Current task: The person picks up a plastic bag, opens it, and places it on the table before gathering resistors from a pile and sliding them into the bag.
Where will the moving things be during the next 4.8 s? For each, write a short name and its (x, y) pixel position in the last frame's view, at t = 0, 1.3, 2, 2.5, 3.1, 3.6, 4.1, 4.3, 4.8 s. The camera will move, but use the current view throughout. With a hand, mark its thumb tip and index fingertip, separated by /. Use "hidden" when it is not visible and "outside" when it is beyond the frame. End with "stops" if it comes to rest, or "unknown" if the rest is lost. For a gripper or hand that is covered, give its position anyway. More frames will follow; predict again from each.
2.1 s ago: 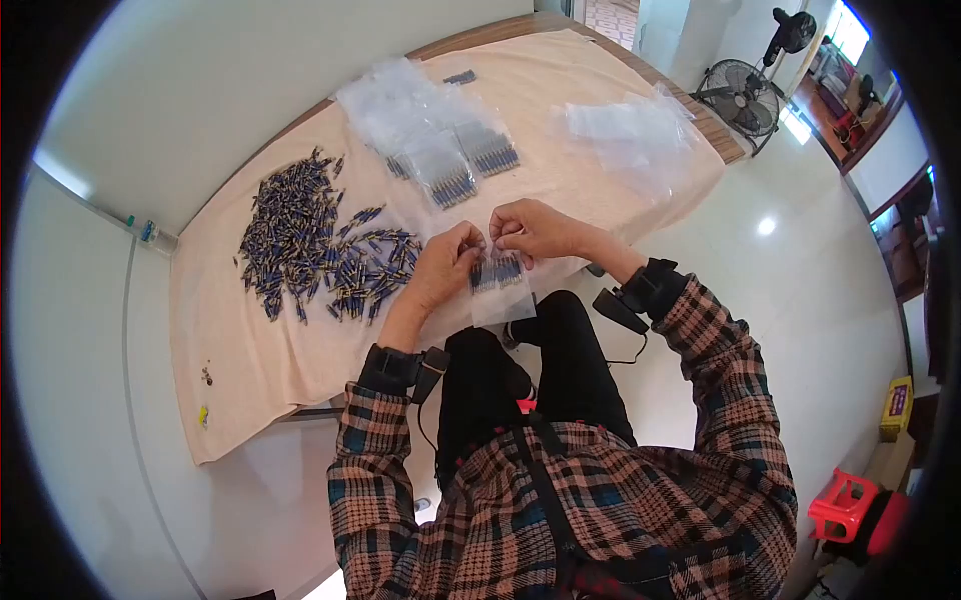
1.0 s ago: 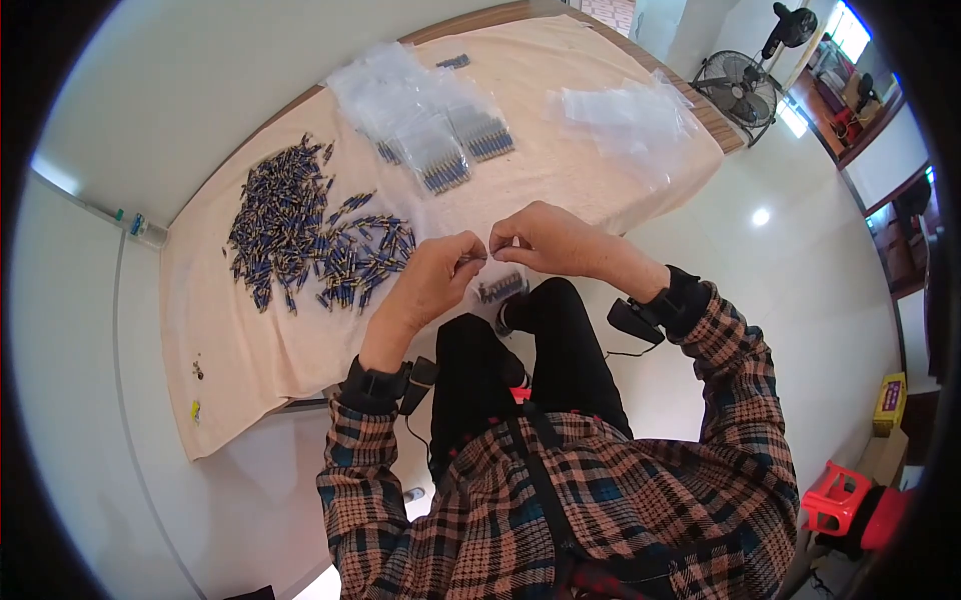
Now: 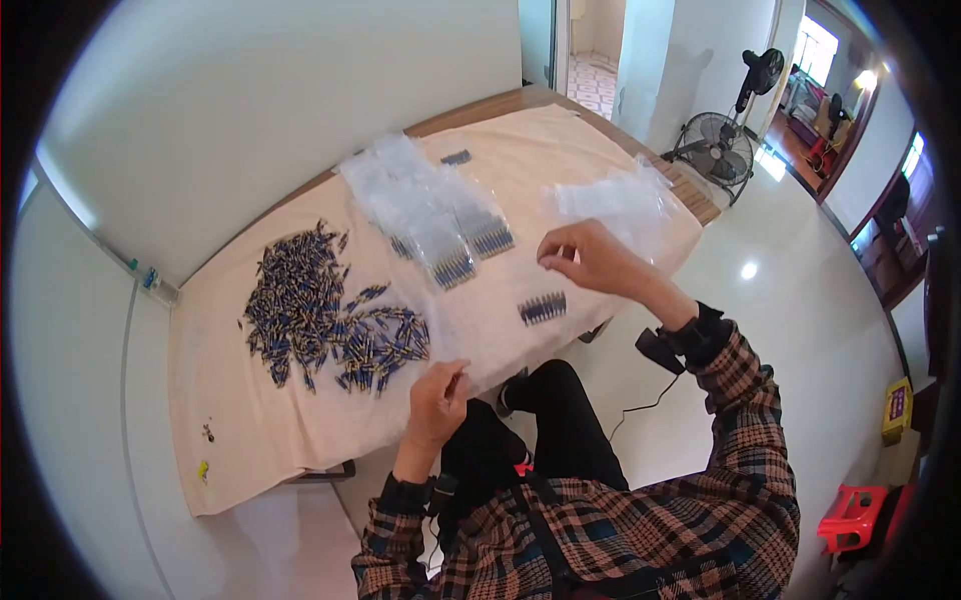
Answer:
clear bag filled with blue components: (541, 297) (461, 154) stops
empty clear zip bag: hidden hidden hidden hidden hidden (602, 199) (498, 287) (431, 371) (407, 467)
left hand: (462, 377)/(464, 363) (465, 384)/(465, 374) (465, 379)/(467, 373) (461, 373)/(465, 368) (462, 376)/(464, 370) (460, 378)/(463, 372) (462, 376)/(458, 369) (440, 401)/(437, 398) (392, 474)/(394, 466)
right hand: (549, 263)/(549, 261) (484, 119)/(477, 106) (588, 192)/(578, 185) (637, 248)/(639, 226) (601, 219)/(604, 212) (607, 200)/(603, 189) (516, 309)/(499, 293) (453, 373)/(435, 357) (415, 442)/(410, 440)

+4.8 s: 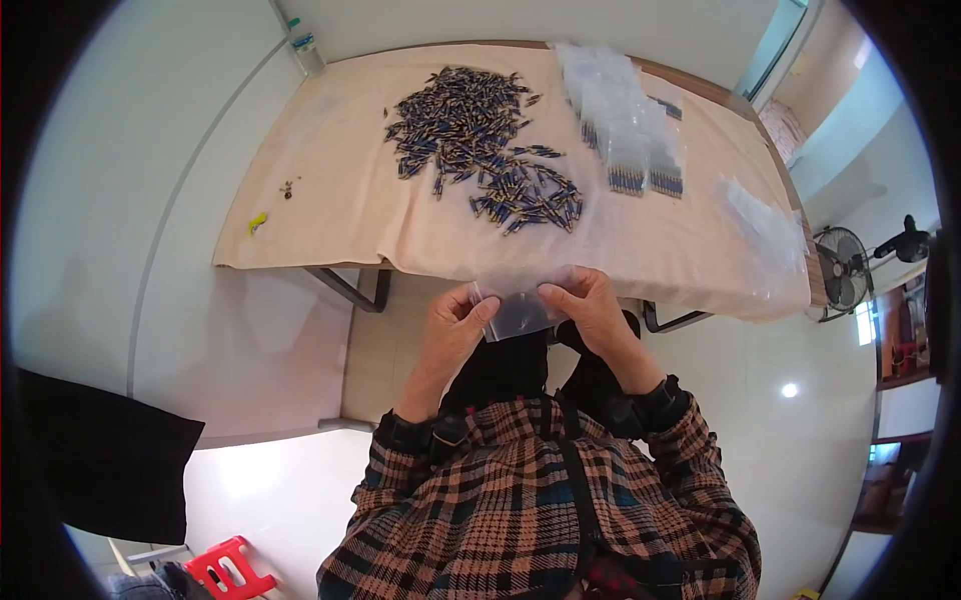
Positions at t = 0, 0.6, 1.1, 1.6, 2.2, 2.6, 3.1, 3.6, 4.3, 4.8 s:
empty clear zip bag: (515, 306) (513, 303) (516, 285) (507, 301) (523, 302) (526, 298) (517, 298) (511, 294) (475, 303) (482, 308)
left hand: (498, 303)/(499, 298) (496, 316)/(499, 307) (493, 294)/(485, 299) (503, 292)/(510, 292) (518, 307)/(512, 299) (515, 308)/(513, 302) (507, 307)/(505, 303) (501, 301)/(499, 298) (477, 320)/(463, 318) (484, 322)/(469, 321)
right hand: (542, 286)/(534, 284) (532, 280)/(537, 297) (561, 259)/(564, 263) (517, 302)/(510, 291) (529, 304)/(514, 302) (524, 301)/(514, 302) (517, 304)/(516, 308) (511, 304)/(519, 311) (479, 325)/(493, 331) (485, 329)/(500, 337)

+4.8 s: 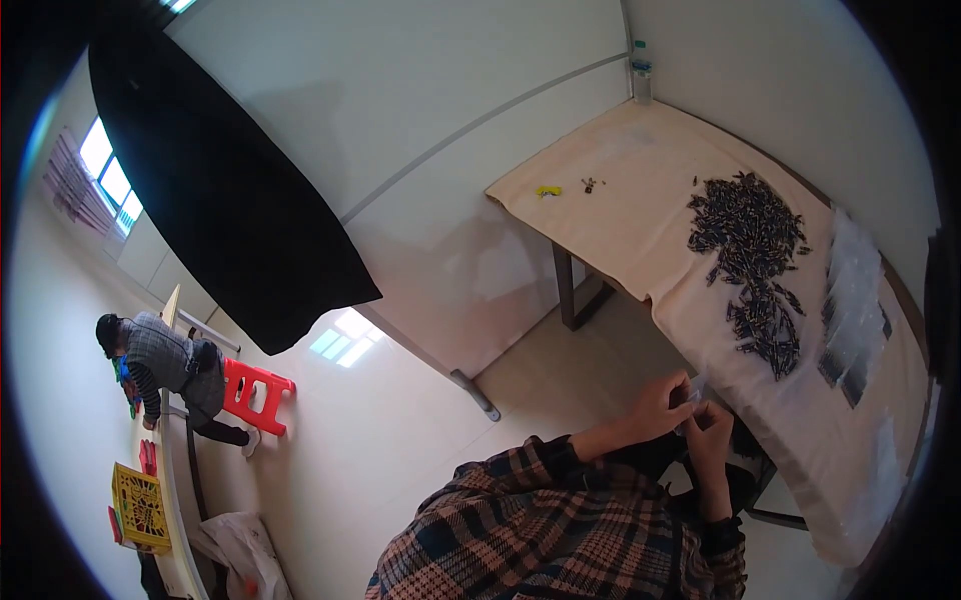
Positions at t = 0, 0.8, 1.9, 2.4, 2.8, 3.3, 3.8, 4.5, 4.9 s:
empty clear zip bag: (695, 391) (692, 392) (695, 395) (694, 399) (700, 399) (695, 397) (707, 407) (723, 411) (725, 405)
left hand: (692, 403)/(682, 395) (686, 403)/(678, 396) (687, 402)/(682, 396) (686, 406)/(680, 401) (690, 402)/(683, 397) (686, 403)/(679, 396) (697, 411)/(691, 404) (712, 412)/(708, 408) (721, 392)/(716, 394)
right hand: (683, 408)/(688, 422) (678, 407)/(683, 422) (680, 408)/(687, 426) (678, 412)/(685, 429) (683, 409)/(689, 426) (679, 412)/(687, 427) (689, 420)/(696, 433) (703, 424)/(710, 432) (722, 409)/(718, 412)

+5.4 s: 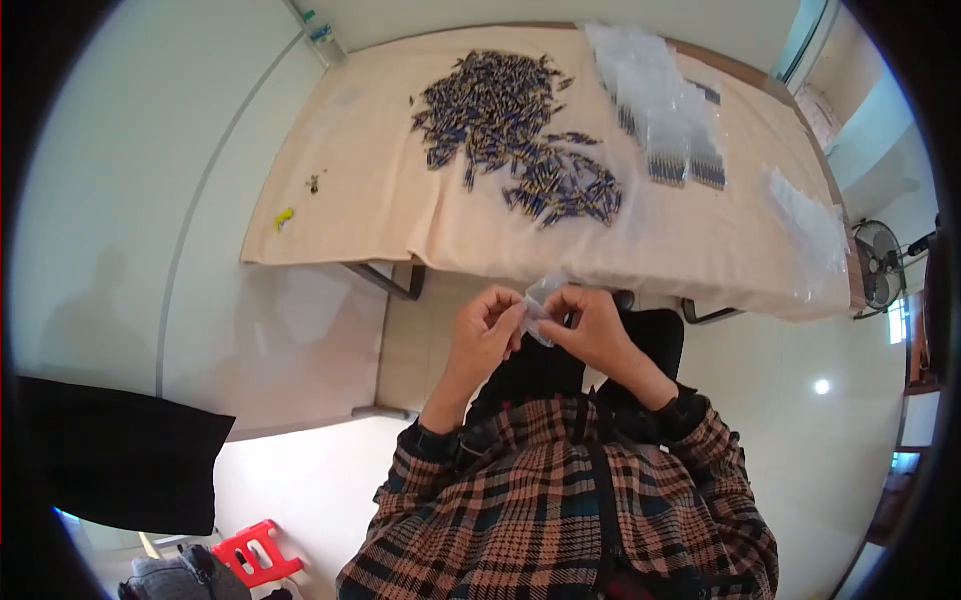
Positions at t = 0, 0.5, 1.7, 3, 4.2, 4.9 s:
empty clear zip bag: (541, 304) (539, 316) (537, 311) (520, 318) (519, 301) (540, 317)
left hand: (519, 307)/(523, 311) (525, 321)/(524, 312) (537, 349)/(533, 346) (569, 367)/(573, 364) (536, 338)/(533, 340) (536, 333)/(530, 330)
right hand: (538, 320)/(547, 318) (532, 322)/(537, 322) (541, 337)/(546, 330) (538, 311)/(548, 314) (541, 320)/(548, 307) (558, 382)/(551, 363)

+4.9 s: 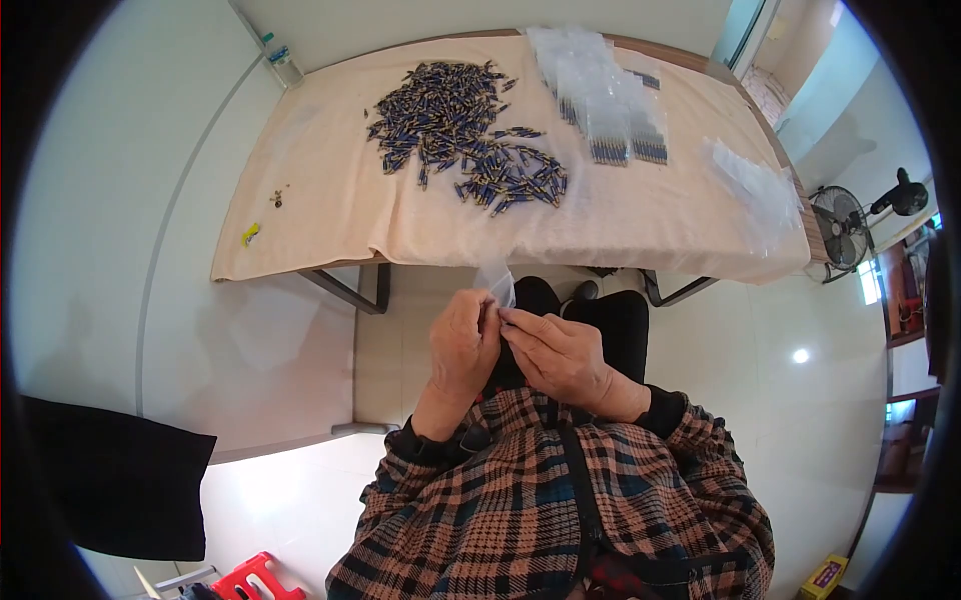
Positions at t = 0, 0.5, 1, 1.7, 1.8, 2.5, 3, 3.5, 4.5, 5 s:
empty clear zip bag: (495, 285) (481, 289) (511, 290) (628, 195) (631, 197) (633, 188) hidden hidden hidden hidden
left hand: (494, 301)/(488, 299) (514, 319)/(510, 319) (545, 321)/(542, 323) (541, 234)/(539, 216) (534, 220)/(532, 200) (520, 178)/(527, 163) (440, 162)/(440, 139) (442, 163)/(441, 134) (498, 201)/(508, 181) (484, 194)/(485, 167)
right hand: (522, 346)/(511, 326) (524, 343)/(516, 324) (527, 342)/(526, 326) (659, 213)/(657, 211) (658, 207)/(658, 210) (662, 193)/(676, 181) (547, 150)/(545, 128) (519, 135)/(513, 127) (530, 199)/(518, 182) (512, 195)/(502, 164)

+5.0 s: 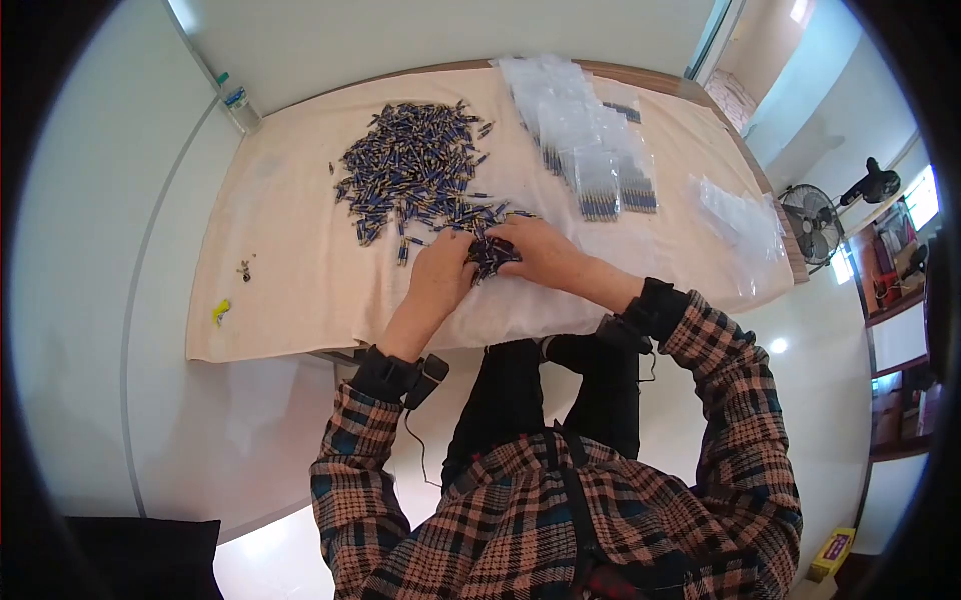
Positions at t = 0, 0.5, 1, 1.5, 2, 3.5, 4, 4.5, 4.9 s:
small heap of blue and gold components: (488, 247) (486, 238) (501, 239) (513, 245) (502, 245) (503, 244) (509, 246) stops
single blue and gold component: hidden hidden hidden hidden hidden hidden hidden (536, 233) (517, 238)
left hand: (473, 269)/(472, 240) (463, 232)/(461, 206) (505, 263)/(515, 244) (507, 278)/(513, 258) (475, 244)/(482, 224) (473, 269)/(483, 248) (477, 267)/(484, 250) (487, 260)/(494, 245) (511, 242)/(514, 241)
right hand: (503, 270)/(491, 236) (473, 223)/(470, 205) (527, 254)/(513, 239) (546, 287)/(524, 261) (529, 237)/(515, 223) (535, 241)/(521, 233) (542, 251)/(536, 242) (537, 242)/(539, 240) (517, 248)/(520, 259)

